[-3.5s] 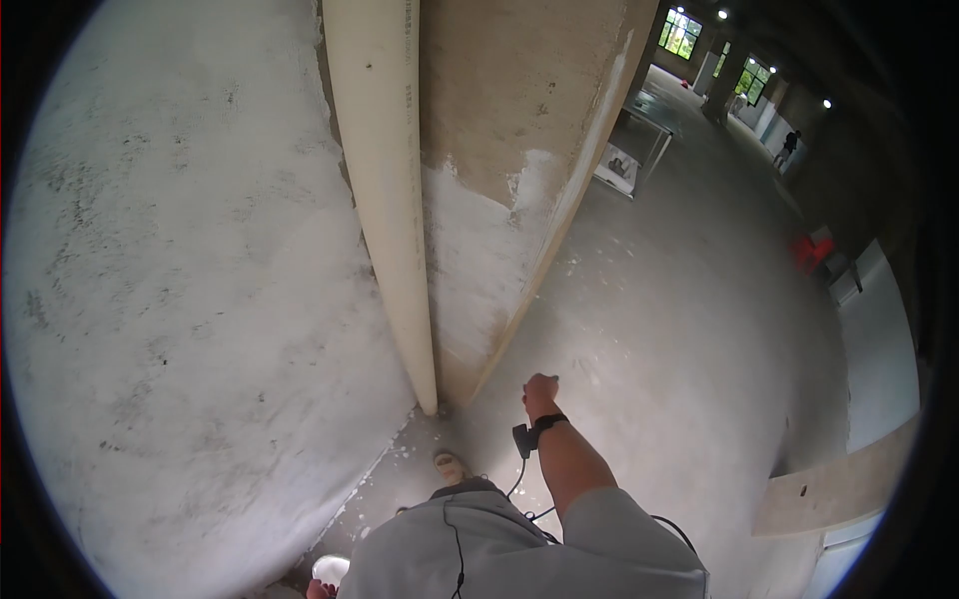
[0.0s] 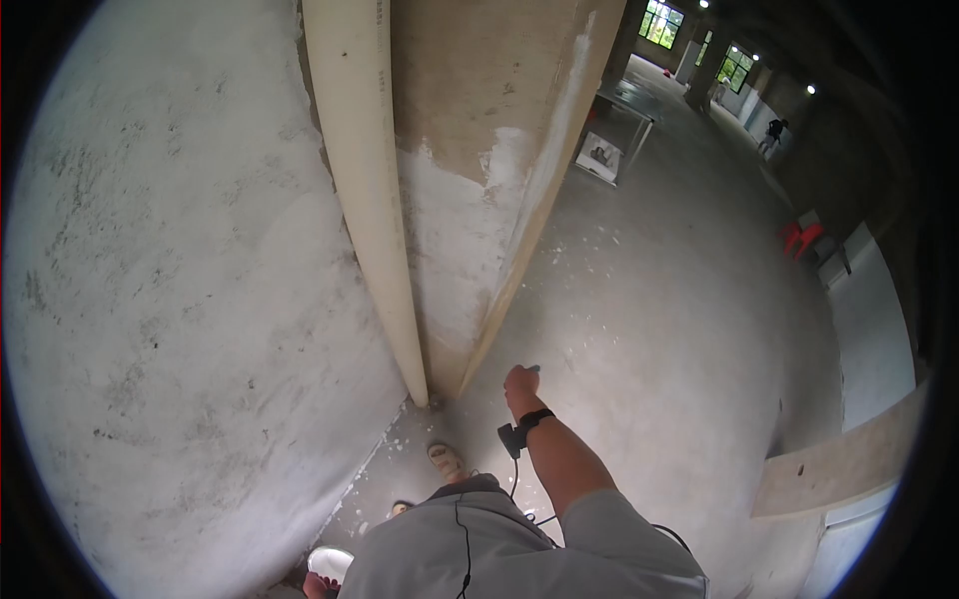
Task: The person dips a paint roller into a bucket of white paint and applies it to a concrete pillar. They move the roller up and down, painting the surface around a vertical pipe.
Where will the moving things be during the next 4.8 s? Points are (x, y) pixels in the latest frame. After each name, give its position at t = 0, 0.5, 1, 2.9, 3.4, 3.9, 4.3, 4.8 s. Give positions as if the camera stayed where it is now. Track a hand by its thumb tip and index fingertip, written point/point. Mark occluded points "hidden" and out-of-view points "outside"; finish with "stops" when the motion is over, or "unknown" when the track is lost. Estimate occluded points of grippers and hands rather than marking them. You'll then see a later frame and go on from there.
small paint roller with blue handle: (535, 368) (516, 337) (507, 330) hidden (513, 328) (496, 371) (512, 335) (528, 298)
small white paint bucket: hidden hidden (326, 563) hidden outside outside outside outside
right hand: (509, 383)/(517, 381) (504, 368)/(501, 376) (499, 364)/(499, 372) unknown

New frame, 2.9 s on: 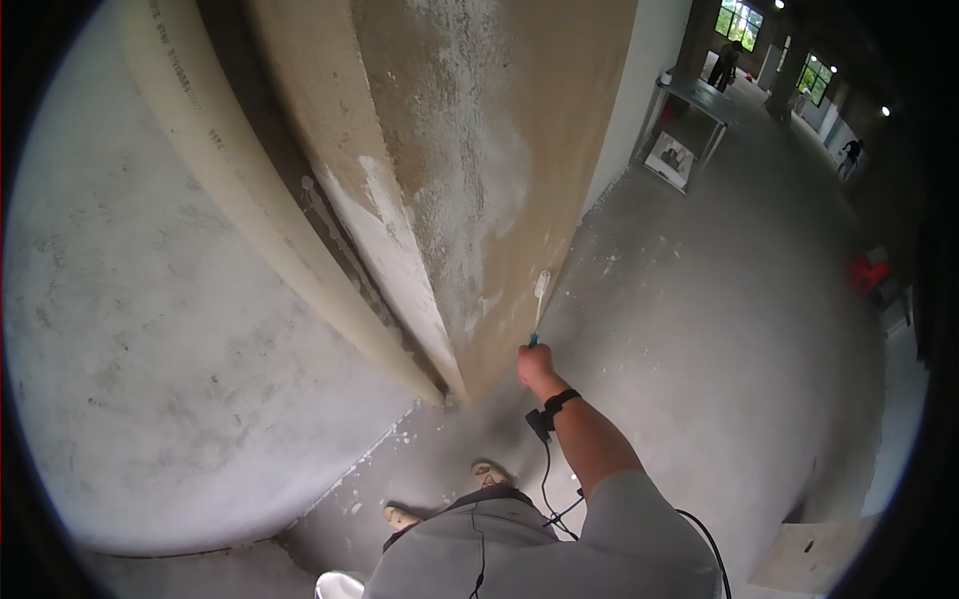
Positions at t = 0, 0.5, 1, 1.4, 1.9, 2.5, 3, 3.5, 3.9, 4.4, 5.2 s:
small paint roller with blue handle: hidden (498, 358) (468, 402) (497, 365) (530, 324) (481, 391) (495, 364) (553, 289) (542, 303) (494, 366) (441, 431)
small white paint bucket: hidden (328, 583) (318, 583) outside outside outside (323, 593) outside outside (336, 592) outside

